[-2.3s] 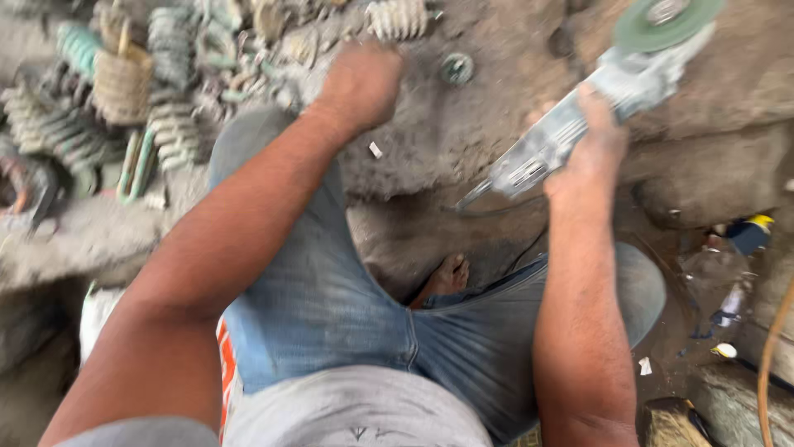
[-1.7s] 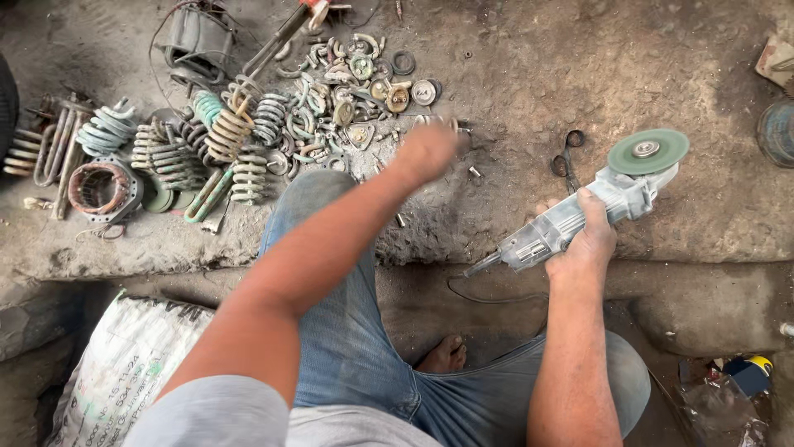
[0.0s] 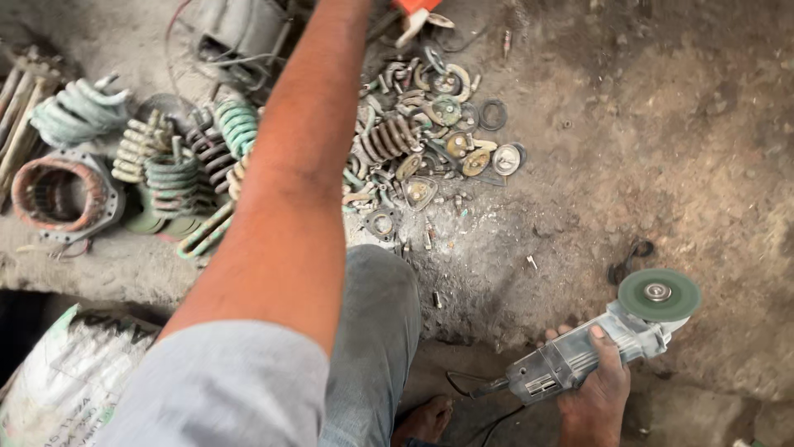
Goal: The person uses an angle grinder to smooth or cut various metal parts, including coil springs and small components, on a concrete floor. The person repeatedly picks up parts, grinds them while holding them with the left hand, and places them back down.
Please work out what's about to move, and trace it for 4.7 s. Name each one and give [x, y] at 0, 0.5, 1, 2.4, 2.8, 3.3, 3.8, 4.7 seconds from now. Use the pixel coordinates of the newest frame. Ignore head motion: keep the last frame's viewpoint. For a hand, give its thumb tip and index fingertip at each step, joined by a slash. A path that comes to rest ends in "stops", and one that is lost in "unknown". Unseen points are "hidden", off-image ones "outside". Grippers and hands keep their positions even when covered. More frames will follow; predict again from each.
angle grinder with green disc: [598, 344] [628, 356] [652, 382] [571, 338] [562, 322] [563, 323] [564, 319] [560, 323]
pale green metal coil with flange: hidden hidden [469, 7] [523, 247] [529, 248] [528, 254] stops
right hand: [598, 334]/[593, 322] [635, 345]/[617, 332] [665, 375]/[640, 355] [550, 335]/[554, 327] [540, 324]/[548, 315] [543, 325]/[552, 315] [543, 324]/[550, 315] [537, 329]/[544, 320]

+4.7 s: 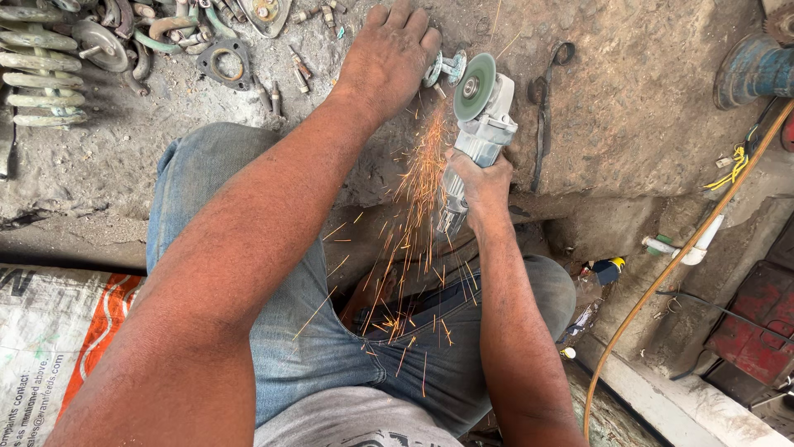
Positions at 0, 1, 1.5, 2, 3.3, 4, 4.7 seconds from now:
angle grinder with green disc: [475, 143] [474, 145] [475, 145] [474, 142] [471, 146] [494, 152] [478, 145]
right hand: [452, 154]/[460, 144] [452, 156]/[457, 149] [454, 153]/[458, 148] [450, 154]/[459, 146] [451, 155]/[457, 148] [472, 155]/[480, 147] [455, 149]/[460, 144]

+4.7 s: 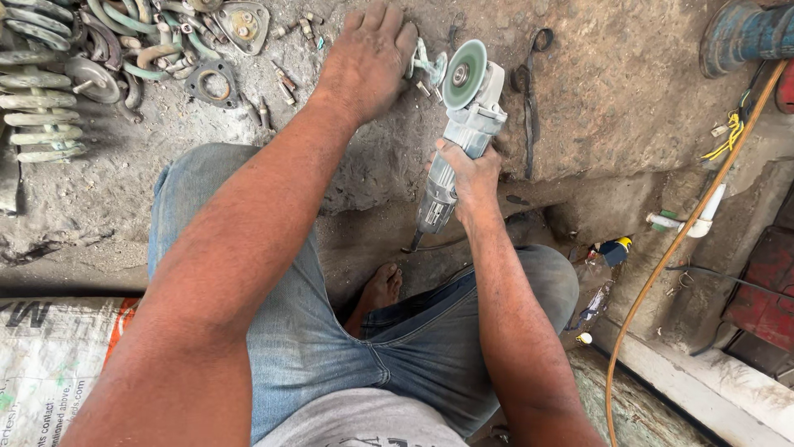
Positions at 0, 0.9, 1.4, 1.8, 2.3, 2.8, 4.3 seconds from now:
angle grinder with green disc: [464, 137] [460, 140] [456, 148] [457, 145] [455, 143] [450, 153] [455, 140]
right hand: [442, 143]/[447, 137] [437, 149]/[443, 140] [433, 158]/[438, 152] [433, 154]/[436, 148] [433, 151]/[437, 145] [429, 163]/[433, 156] [434, 148]/[438, 143]

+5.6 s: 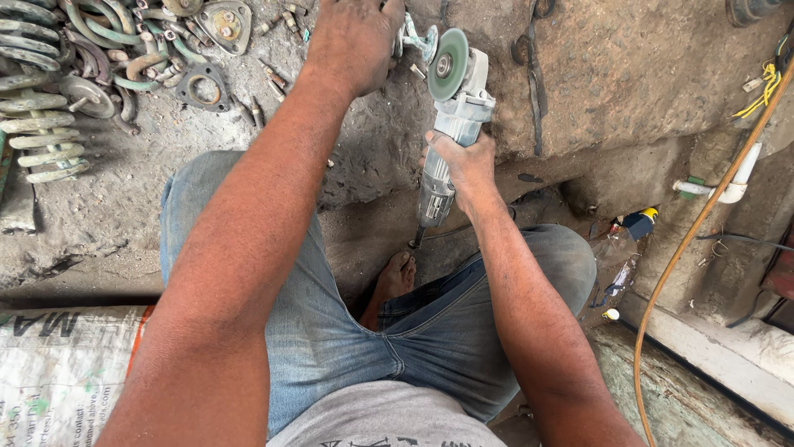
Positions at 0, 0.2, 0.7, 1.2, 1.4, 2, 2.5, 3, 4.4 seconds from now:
angle grinder with green disc: [454, 127] [454, 126] [457, 125] [457, 116] [454, 114] [450, 119] [462, 123] [533, 124] outside
pale green metal coil with flange: [404, 36] [405, 37] [406, 36] [410, 38] [410, 42] [408, 39] [402, 25] [367, 19] [367, 19]
small pale green metal disc: hidden hidden hidden hidden hidden hidden [426, 99] [428, 98] outside
left hand: [382, 52]/[390, 9] [385, 53]/[390, 8] [372, 41]/[389, 8] [381, 28]/[387, 14] [382, 39]/[389, 17] [386, 46]/[391, 11] [388, 52]/[383, 26] [413, 97]/[438, 65] outside
right hand: [432, 137]/[437, 131] [431, 136]/[436, 131] [435, 136]/[441, 128] [433, 127]/[441, 121] [434, 125]/[438, 118] [428, 131]/[434, 123] [443, 130]/[448, 122] [515, 118]/[515, 110] outside

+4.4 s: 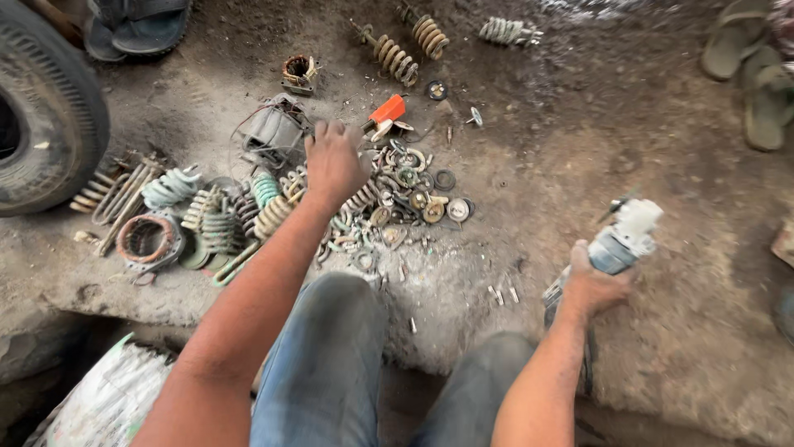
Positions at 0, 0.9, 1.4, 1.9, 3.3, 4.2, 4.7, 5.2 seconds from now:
angle grinder with green disc: [605, 255] [609, 257] [685, 349] [690, 364] [618, 372] [529, 363] stops
yellowish metal coil with flange: [395, 58] [395, 58] [395, 58] [395, 58] [506, 259] [495, 293] stops
right hand: [584, 245]/[624, 251] [587, 246]/[618, 248] [662, 325]/[672, 326] [683, 341]/[691, 344] [591, 362]/[613, 356] [510, 358]/[516, 358] stops

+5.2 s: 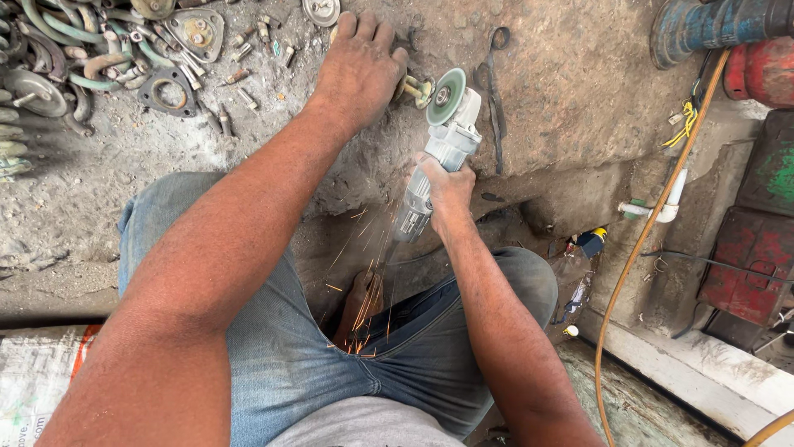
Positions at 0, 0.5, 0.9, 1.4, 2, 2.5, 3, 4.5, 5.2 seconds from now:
yellowish metal coil with flange: [401, 86] [402, 85] [402, 85] [397, 75] [385, 60] [393, 71] [398, 74] hidden [399, 75]
left hand: [380, 73]/[386, 63] [380, 73]/[383, 62] [387, 73]/[389, 62] [378, 89]/[388, 51] [362, 68]/[387, 41] [363, 62]/[384, 31] [374, 61]/[388, 37] unknown
right hand: [421, 158]/[426, 154] [419, 165]/[424, 158] [418, 161]/[423, 157] [415, 164]/[420, 160] [430, 154]/[434, 149] [414, 158]/[418, 155] [415, 152]/[418, 149] [409, 158]/[414, 152] [408, 168]/[411, 163]

